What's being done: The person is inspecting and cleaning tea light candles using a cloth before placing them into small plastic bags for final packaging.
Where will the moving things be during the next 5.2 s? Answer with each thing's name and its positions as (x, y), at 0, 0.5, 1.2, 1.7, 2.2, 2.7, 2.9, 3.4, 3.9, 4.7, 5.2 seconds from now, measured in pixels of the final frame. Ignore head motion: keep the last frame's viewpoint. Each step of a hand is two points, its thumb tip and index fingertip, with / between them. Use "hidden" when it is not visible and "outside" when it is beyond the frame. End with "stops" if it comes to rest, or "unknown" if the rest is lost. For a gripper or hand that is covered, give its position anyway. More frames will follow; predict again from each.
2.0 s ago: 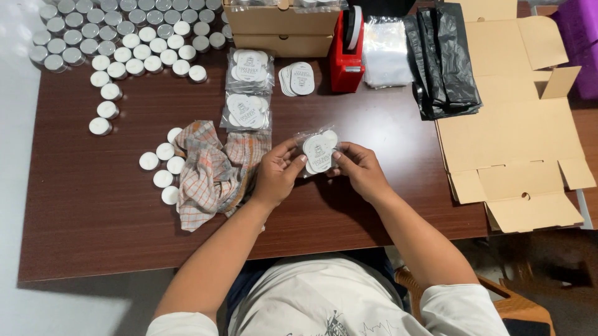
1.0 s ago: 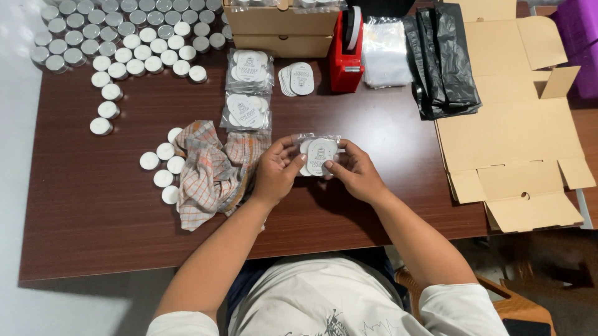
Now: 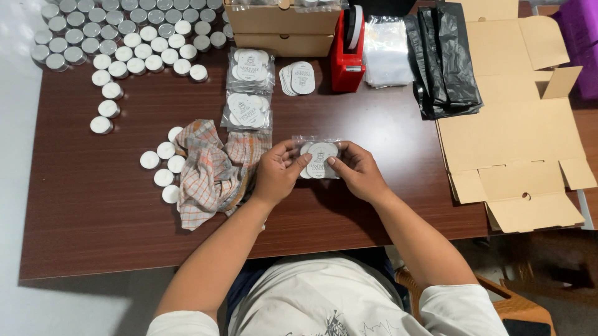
clear labeled bag of tea lights: (318, 159) (317, 159) (317, 158) (316, 155) (305, 129) (244, 104) stops
plaid cloth: (218, 172) (218, 172) (218, 172) (218, 172) (218, 172) (218, 172) (218, 172) (224, 175) (275, 182) (341, 186) (340, 182)
white tea light candle: (175, 134) (175, 134) (175, 134) (175, 134) (175, 134) (175, 134) (175, 134) (175, 134) (175, 134) (175, 134) (215, 144)
left hand: (311, 154)/(307, 142) (315, 154)/(308, 141) (313, 153)/(307, 140) (310, 152)/(302, 139) (331, 199)/(333, 191) (332, 199)/(328, 188) (330, 199)/(327, 188) (252, 192)/(241, 167) (294, 204)/(297, 195) (224, 176)/(193, 140) (237, 183)/(222, 146)
right hand: (325, 159)/(323, 152) (326, 157)/(324, 151) (324, 158)/(322, 152) (319, 166)/(321, 149) (314, 136)/(320, 118) (266, 104)/(279, 90) (288, 138)/(293, 124) (322, 169)/(321, 157) (311, 184)/(308, 162) (356, 210)/(339, 182) (330, 198)/(325, 169)

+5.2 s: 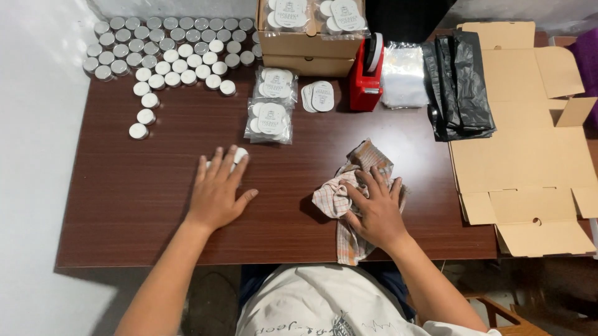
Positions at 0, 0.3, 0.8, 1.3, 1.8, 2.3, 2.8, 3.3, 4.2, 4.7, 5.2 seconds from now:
plaid cloth: (356, 198) (350, 200) (349, 207) (343, 208) (339, 209) (337, 210) (335, 210) (340, 215) stops
white tea light candle: (240, 155) (238, 160) (237, 160) (320, 163) hidden hidden hidden hidden (318, 164) hidden hidden
white tea light candle: (186, 167) (190, 168) (195, 170) (201, 170) stops
left hand: (258, 192)/(247, 157) (247, 183)/(245, 162) (242, 168)/(237, 152) (326, 172)/(322, 152) (328, 172)/(328, 157) (318, 161)/(316, 158) (316, 161)/(314, 161) (329, 163)/(324, 164) (326, 166)/(325, 163) (312, 157)/(311, 154) (328, 178)/(324, 168)
right hand: (344, 211)/(341, 184) (337, 215)/(335, 187) (337, 176)/(342, 159) (340, 166)/(337, 154) (327, 175)/(321, 157) (311, 194)/(317, 155) (307, 207)/(311, 161) (310, 197)/(320, 149) (311, 197)/(320, 149) (307, 211)/(311, 162) (317, 209)/(309, 176)

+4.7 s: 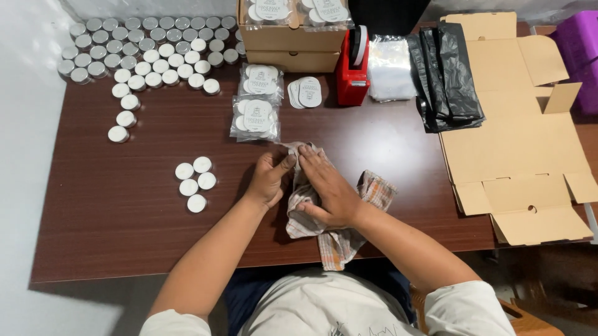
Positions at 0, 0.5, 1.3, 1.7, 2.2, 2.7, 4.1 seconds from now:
left hand: (298, 152)/(297, 148) (315, 172)/(311, 161) (314, 173)/(312, 162) (306, 157)/(301, 149) (303, 156)/(299, 155) (308, 158)/(303, 147) (300, 150)/(298, 149)
right hand: (296, 208)/(297, 157) (305, 204)/(295, 171) (307, 204)/(299, 172) (303, 191)/(299, 153) (297, 202)/(295, 155) (300, 190)/(300, 144) (296, 203)/(298, 153)

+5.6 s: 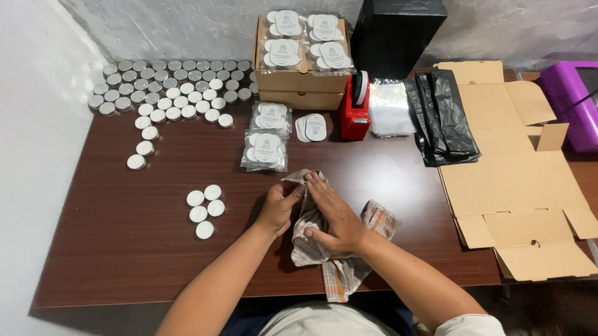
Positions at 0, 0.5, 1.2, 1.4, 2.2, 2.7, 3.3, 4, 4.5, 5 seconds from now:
left hand: (310, 178)/(312, 181) (318, 187)/(318, 183) (318, 187)/(317, 186) (312, 182)/(311, 181) (311, 186)/(309, 185) (320, 189)/(318, 187) (324, 197)/(322, 190) (324, 202)/(323, 191) (315, 188)/(312, 184) (310, 190)/(307, 186)

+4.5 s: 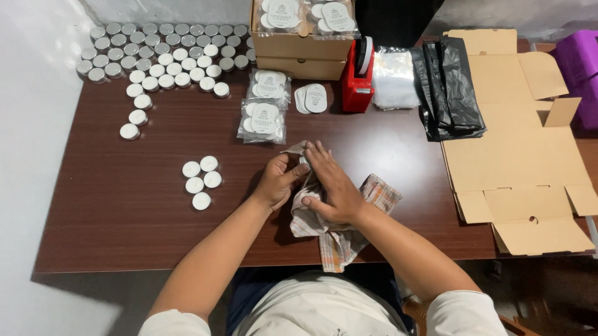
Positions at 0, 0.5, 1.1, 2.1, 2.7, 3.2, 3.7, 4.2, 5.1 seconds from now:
left hand: (313, 158)/(310, 153) (308, 161)/(304, 157) (309, 162)/(308, 158) (300, 159)/(306, 165) (299, 155)/(309, 160) (300, 150)/(307, 158) (300, 158)/(306, 165) (305, 157)/(307, 155) (304, 158)/(303, 155)
right hand: (300, 200)/(304, 150) (301, 198)/(306, 149) (301, 197)/(306, 149) (303, 195)/(307, 151) (304, 197)/(305, 156) (300, 206)/(301, 163) (303, 195)/(308, 151) (298, 209)/(299, 163) (299, 207)/(302, 159)

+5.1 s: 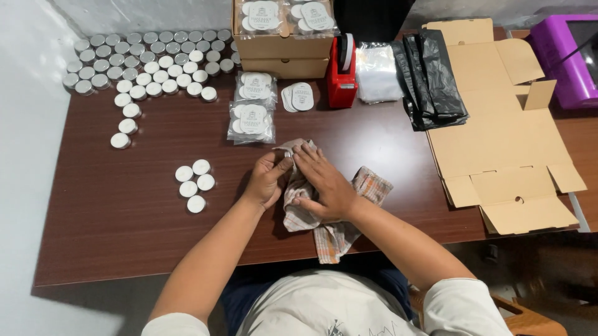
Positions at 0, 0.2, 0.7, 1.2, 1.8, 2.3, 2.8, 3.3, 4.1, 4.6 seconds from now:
left hand: (293, 154)/(293, 151) (300, 158)/(300, 156) (292, 153)/(295, 154) (298, 155)/(296, 158) (300, 156)/(301, 158) (298, 156)/(297, 152) (311, 171)/(309, 161) (312, 169)/(311, 159) (299, 151)/(300, 149) (302, 158)/(302, 157)
right hand: (292, 202)/(292, 155) (289, 197)/(292, 149) (294, 196)/(295, 149) (288, 201)/(291, 152) (290, 195)/(293, 146) (296, 193)/(296, 148) (301, 193)/(294, 163) (298, 196)/(292, 165) (290, 200)/(291, 151) (293, 191)/(297, 144)

